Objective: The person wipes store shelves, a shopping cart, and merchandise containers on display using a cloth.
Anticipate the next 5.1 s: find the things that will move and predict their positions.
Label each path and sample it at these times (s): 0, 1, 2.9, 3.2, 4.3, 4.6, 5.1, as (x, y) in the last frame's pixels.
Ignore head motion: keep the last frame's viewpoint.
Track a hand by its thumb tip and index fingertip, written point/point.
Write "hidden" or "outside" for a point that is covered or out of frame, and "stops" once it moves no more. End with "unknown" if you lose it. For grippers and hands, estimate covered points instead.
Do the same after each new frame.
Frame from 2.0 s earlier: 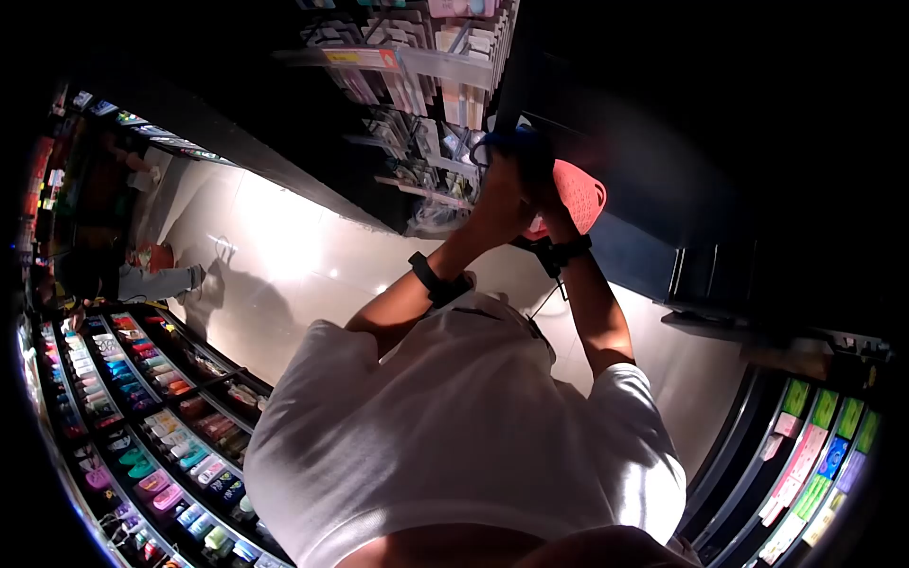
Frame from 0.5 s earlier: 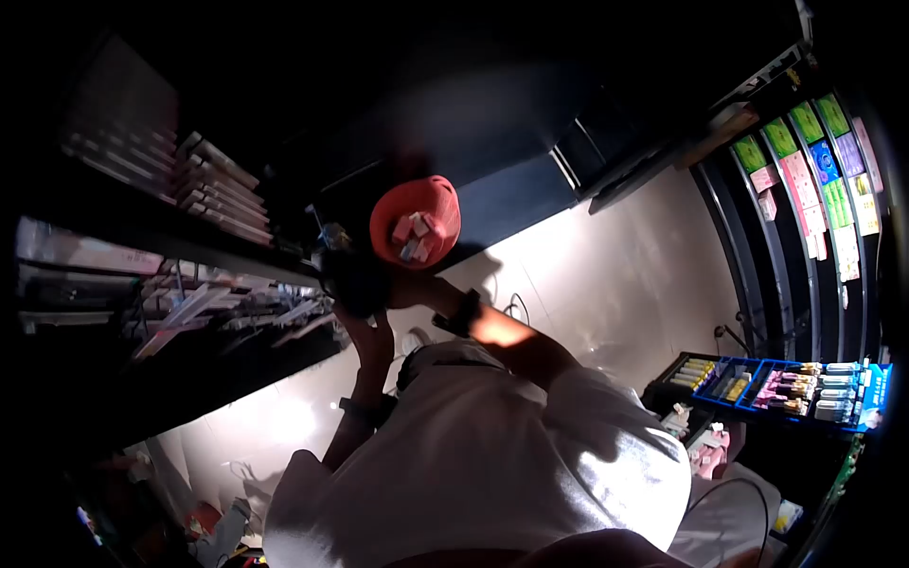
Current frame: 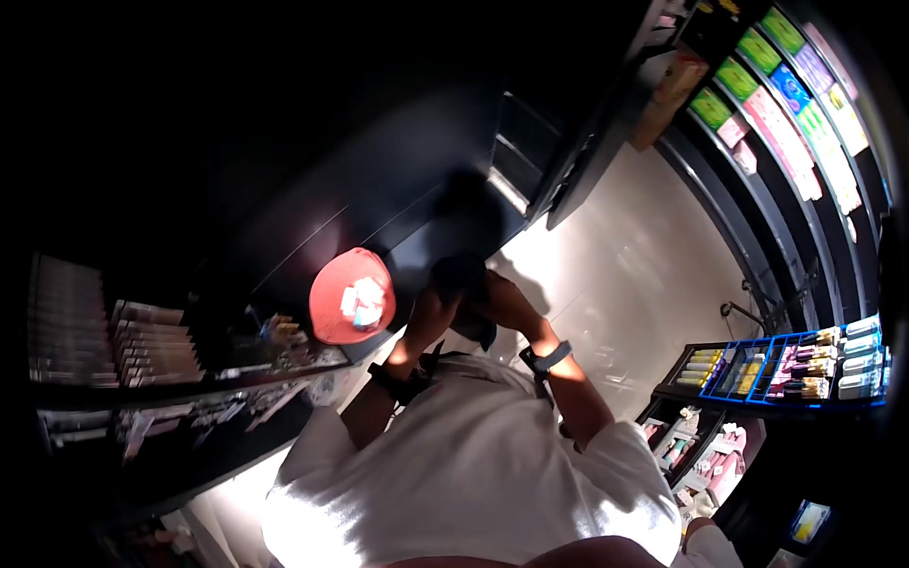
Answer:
gray and blue cloth: (462, 288) (631, 52) (624, 86) (599, 102) (563, 175) (604, 175) (694, 163)
left hand: (458, 289)/(447, 263) (629, 47)/(616, 37) (618, 69)/(615, 39) (591, 107)/(584, 89) (560, 168)/(555, 160) (598, 166)/(598, 159) (689, 157)/(685, 144)
right hand: (466, 298)/(465, 282) (643, 64)/(646, 59) (628, 59)/(637, 49) (604, 109)/(610, 98) (571, 183)/(568, 180) (616, 189)/(610, 190) (699, 170)/(696, 167)

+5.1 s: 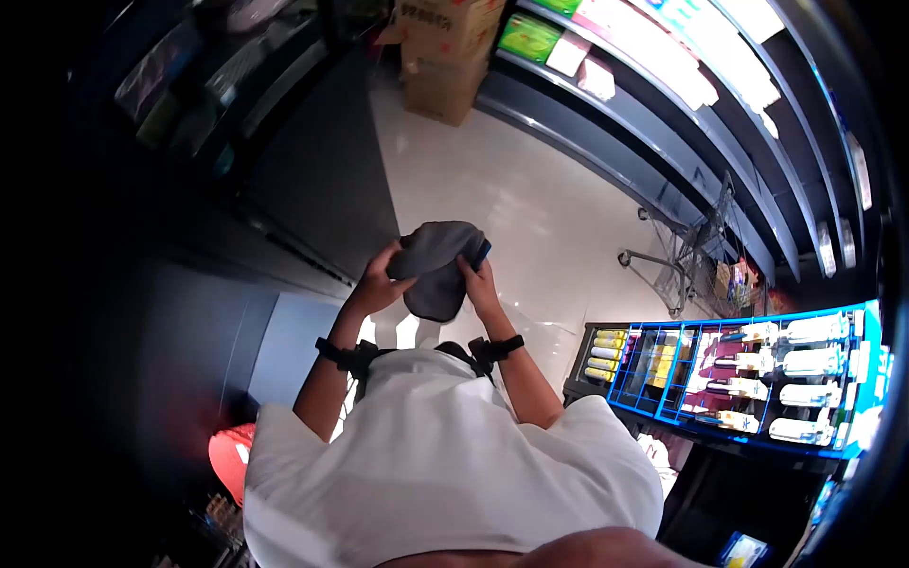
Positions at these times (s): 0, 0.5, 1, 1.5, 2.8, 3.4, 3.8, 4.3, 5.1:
gray and blue cloth: (439, 264) (538, 183) (628, 153) (690, 136) (725, 154) (711, 195) (702, 181) (687, 179) (675, 167)
metal wire shopping cart: (693, 248) (693, 248) (693, 248) (693, 248) (738, 210) (733, 209) (717, 199) (709, 201) (703, 191)
left hand: (415, 280)/(405, 253) (534, 200)/(546, 178) (639, 143)/(646, 137) (677, 125)/(680, 123) (728, 150)/(731, 152) (707, 204)/(713, 217) (698, 173)/(707, 187) (683, 172)/(691, 187) (694, 157)/(704, 169)
right hand: (458, 258)/(456, 248) (542, 177)/(540, 167) (629, 166)/(624, 168) (689, 148)/(692, 148) (712, 205)/(718, 211) (702, 204)/(722, 214) (691, 205)/(710, 216) (683, 191)/(696, 214) (672, 167)/(678, 172)

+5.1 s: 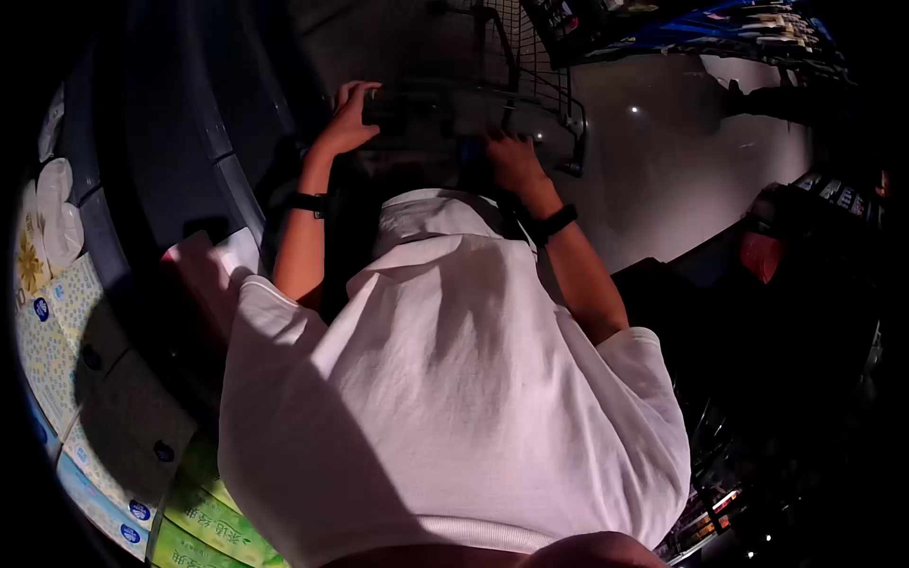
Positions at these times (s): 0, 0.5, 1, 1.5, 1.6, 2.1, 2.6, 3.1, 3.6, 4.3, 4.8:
gray and blue cloth: (480, 153) (524, 171) (421, 173) (489, 180) (477, 184) (613, 129) (559, 123) (503, 115) (495, 123) (493, 118) (495, 114)
metal wire shopping cart: (483, 64) (474, 71) (479, 65) (488, 62) (489, 58) (515, 86) (490, 75) (471, 40) (482, 29) (521, 37) (498, 68)
left hand: (377, 125)/(384, 84) (385, 131)/(370, 101) (416, 134)/(388, 113) (438, 107)/(438, 84) (483, 117)/(478, 90) (481, 147)/(485, 135) (501, 144)/(498, 133) (496, 142)/(497, 137) (498, 150)/(495, 146) (505, 141)/(496, 137) (494, 141)/(494, 137)
right hand: (498, 161)/(482, 140) (537, 175)/(525, 158) (428, 188)/(419, 164) (494, 195)/(505, 169) (486, 201)/(492, 172) (643, 117)/(645, 120) (553, 124)/(554, 120) (514, 115)/(499, 104) (500, 118)/(488, 114) (500, 124)/(487, 117) (514, 131)/(506, 109)

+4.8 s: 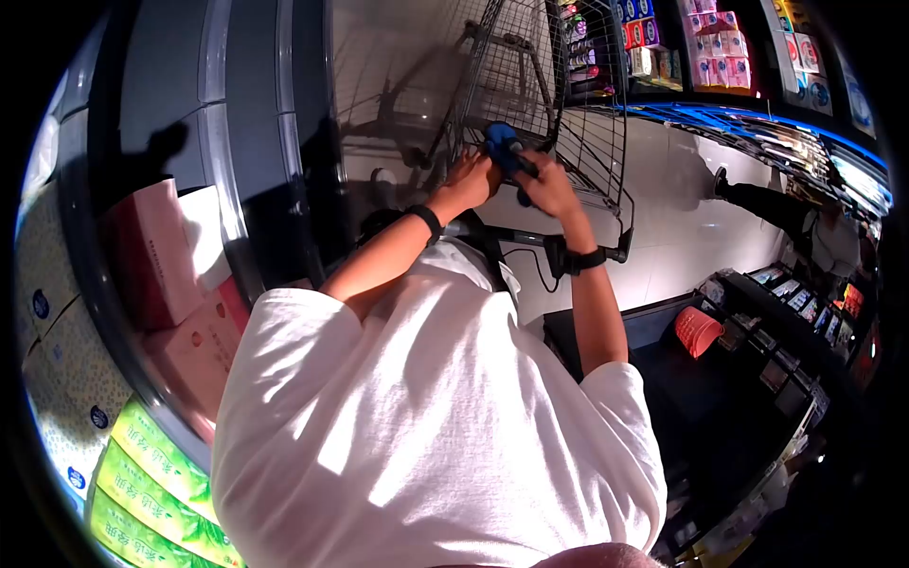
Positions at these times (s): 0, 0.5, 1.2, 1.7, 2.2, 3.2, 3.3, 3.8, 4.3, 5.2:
gray and blue cloth: (507, 152) (513, 196) (488, 255) (501, 219) (567, 164) (520, 123) (515, 100) (545, 138) (524, 142) (504, 63)
metal wire shopping cart: (533, 114) (536, 140) (563, 197) (567, 179) (577, 149) (574, 169) (584, 169) (593, 148) (565, 144) (550, 139)
left hand: (494, 174)/(495, 171) (513, 201)/(514, 191) (480, 265)/(527, 234) (492, 212)/(514, 221) (553, 163)/(584, 170) (523, 122)/(520, 113) (525, 100)/(524, 93) (540, 143)/(530, 145) (540, 37)/(539, 25) (517, 48)/(510, 43)
right hand: (519, 174)/(519, 150) (509, 233)/(518, 205) (469, 284)/(496, 262) (512, 270)/(542, 262) (516, 265)/(544, 260) (518, 271)/(545, 264) (528, 271)/(551, 265) (546, 138)/(569, 140) (529, 152)/(527, 163) (499, 64)/(495, 76)

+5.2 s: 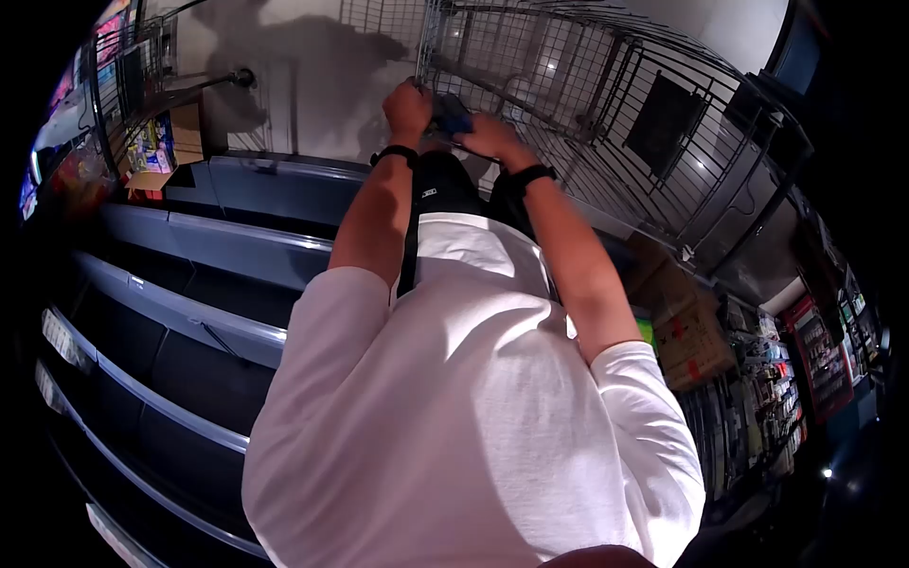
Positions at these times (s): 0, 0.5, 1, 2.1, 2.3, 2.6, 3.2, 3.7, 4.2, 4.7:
gray and blue cloth: (450, 118) (591, 173) (470, 106) (474, 77) (462, 78) (562, 63) (532, 31) (578, 50) (489, 37) (557, 61)
metal wire shopping cart: (575, 106) (570, 112) (568, 116) (571, 89) (569, 88) (566, 88) (571, 91) (572, 95) (566, 88) (570, 87)
right hand: (453, 139)/(465, 130) (587, 173)/(588, 159) (456, 123)/(458, 113) (474, 97)/(465, 81) (459, 94)/(459, 87) (585, 65)/(587, 62) (517, 41)/(538, 29) (584, 52)/(593, 50) (470, 45)/(483, 28) (570, 70)/(569, 58)

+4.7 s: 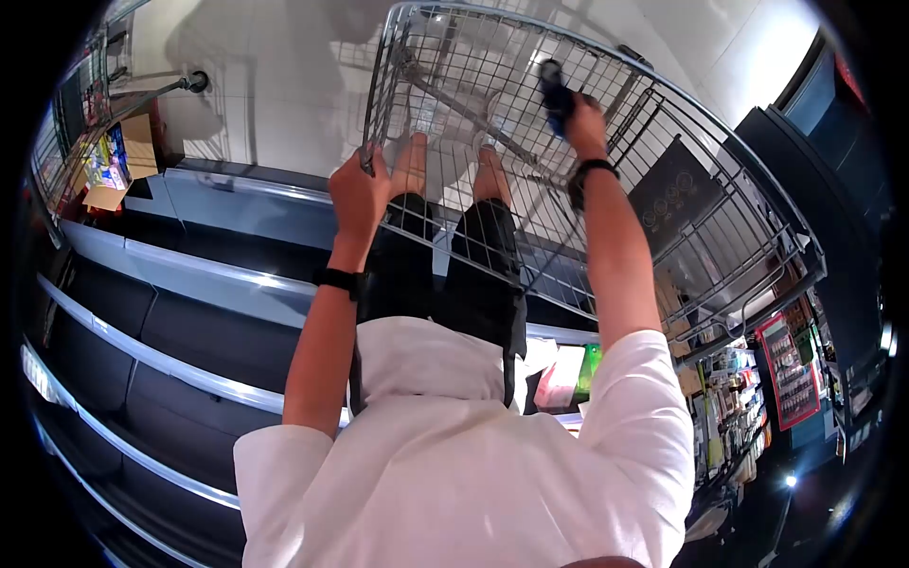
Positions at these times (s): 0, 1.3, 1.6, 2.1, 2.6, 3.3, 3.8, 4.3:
gray and blue cloth: (557, 97) (592, 122) (492, 84) (679, 134) (487, 5) (450, 43) (404, 193) (378, 104)
metal wire shopping cart: (575, 163) (577, 152) (590, 145) (591, 157) (609, 167) (593, 186) (567, 205) (531, 206)
left hand: (378, 150)/(374, 146) (387, 133)/(382, 130) (380, 121)/(372, 121) (374, 115)/(365, 115) (384, 120)/(374, 118) (396, 159)/(375, 118) (390, 137)/(386, 84) (358, 169)/(338, 109)
right hand: (571, 111)/(572, 95) (603, 109)/(616, 113) (474, 71)/(494, 70) (711, 138)/(704, 116) outside (489, 18)/(471, 18) (393, 168)/(413, 171) (374, 87)/(387, 83)

